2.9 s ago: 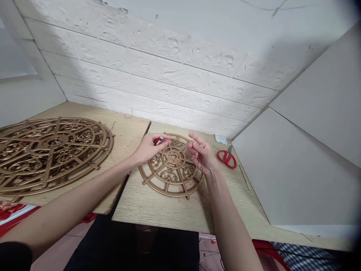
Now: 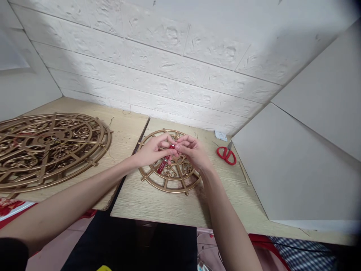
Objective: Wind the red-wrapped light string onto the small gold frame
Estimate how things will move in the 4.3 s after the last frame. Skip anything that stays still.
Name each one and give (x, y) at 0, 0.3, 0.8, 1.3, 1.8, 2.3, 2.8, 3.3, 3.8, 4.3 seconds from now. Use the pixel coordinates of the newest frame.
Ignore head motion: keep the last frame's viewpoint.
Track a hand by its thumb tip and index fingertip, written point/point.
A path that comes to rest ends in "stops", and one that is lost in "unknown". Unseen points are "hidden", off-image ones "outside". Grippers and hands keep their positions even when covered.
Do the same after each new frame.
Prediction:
red pen-shaped tube with silver band: (166, 157) (166, 157) (159, 142) (158, 140) (158, 139) (159, 155) (164, 153) (164, 153) (166, 151) (159, 138)
left hand: (176, 152)/(174, 147) (176, 152)/(176, 145) (176, 145)/(176, 143) (173, 141)/(171, 143) (173, 141)/(170, 142) (173, 140)/(172, 140) (175, 145)/(175, 137) (175, 144)/(177, 138) (174, 142)/(176, 137) (152, 126)/(151, 126)
right hand: (176, 147)/(178, 142) (177, 146)/(177, 143) (176, 146)/(177, 143) (175, 145)/(175, 146) (176, 144)/(174, 145) (181, 138)/(179, 139) (178, 141)/(177, 142) (179, 142)/(177, 143) (179, 140)/(178, 142) (169, 149)/(169, 148)

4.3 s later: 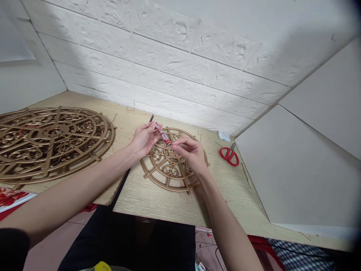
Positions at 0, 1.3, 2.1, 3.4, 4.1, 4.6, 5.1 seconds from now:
red pen-shaped tube with silver band: (163, 135) (172, 141) (187, 130) (183, 131) (181, 133) stops
left hand: (157, 124)/(155, 124) (165, 129)/(162, 133) (157, 132)/(157, 133) (169, 128)/(168, 125) (170, 131)/(171, 127) (170, 129)/(169, 126) (171, 131)/(170, 130)
right hand: (173, 147)/(173, 146) (178, 147)/(170, 139) (200, 136)/(194, 130) (197, 139)/(189, 132) (194, 140)/(186, 134) stops

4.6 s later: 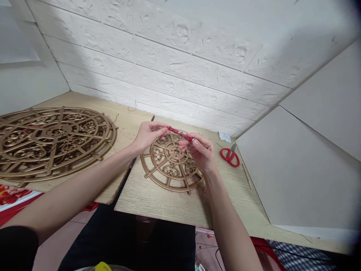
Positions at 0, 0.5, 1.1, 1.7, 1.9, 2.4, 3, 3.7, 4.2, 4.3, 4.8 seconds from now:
red pen-shaped tube with silver band: (180, 133) (180, 134) (181, 133) (180, 133) (179, 133) (181, 134) (189, 132) (184, 133) stops
right hand: (194, 141)/(186, 135) (193, 141)/(186, 134) (193, 141)/(186, 135) (192, 141)/(186, 135) (192, 141)/(185, 135) (195, 139)/(189, 133) (205, 135)/(200, 131) (199, 137)/(194, 133) stops

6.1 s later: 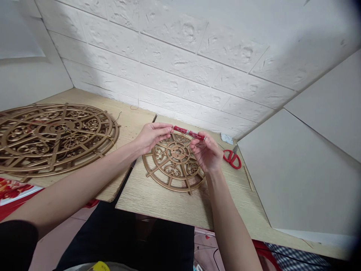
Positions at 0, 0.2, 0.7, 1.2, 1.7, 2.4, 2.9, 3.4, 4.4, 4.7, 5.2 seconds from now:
right hand: (205, 139)/(199, 134) (203, 140)/(198, 134) (199, 140)/(194, 135) (203, 134)/(199, 131) (204, 134)/(204, 131) (201, 136)/(203, 133) (202, 136)/(203, 134) (200, 135)/(201, 134) (215, 132)/(202, 130) (211, 133)/(198, 131) (212, 133)/(198, 131)

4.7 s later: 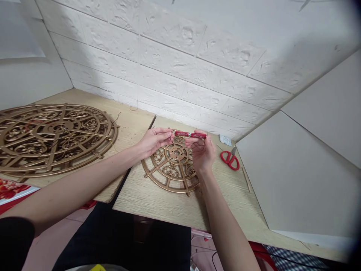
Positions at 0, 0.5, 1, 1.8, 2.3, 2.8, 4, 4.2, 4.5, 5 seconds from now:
red pen-shaped tube with silver band: (190, 135) (190, 134) (190, 134) (191, 134) (190, 134) (187, 135) (180, 135) stops
right hand: (209, 134)/(196, 132) (210, 135)/(196, 132) (209, 136)/(197, 132) (208, 133)/(198, 132) (207, 134)/(196, 131) (204, 135)/(192, 132) (193, 140)/(183, 134) stops

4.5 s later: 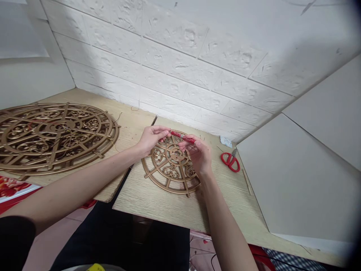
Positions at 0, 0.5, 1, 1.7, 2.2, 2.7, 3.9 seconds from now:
right hand: (195, 141)/(186, 137) (195, 141)/(185, 136) (199, 137)/(190, 134) (204, 137)/(198, 134) stops

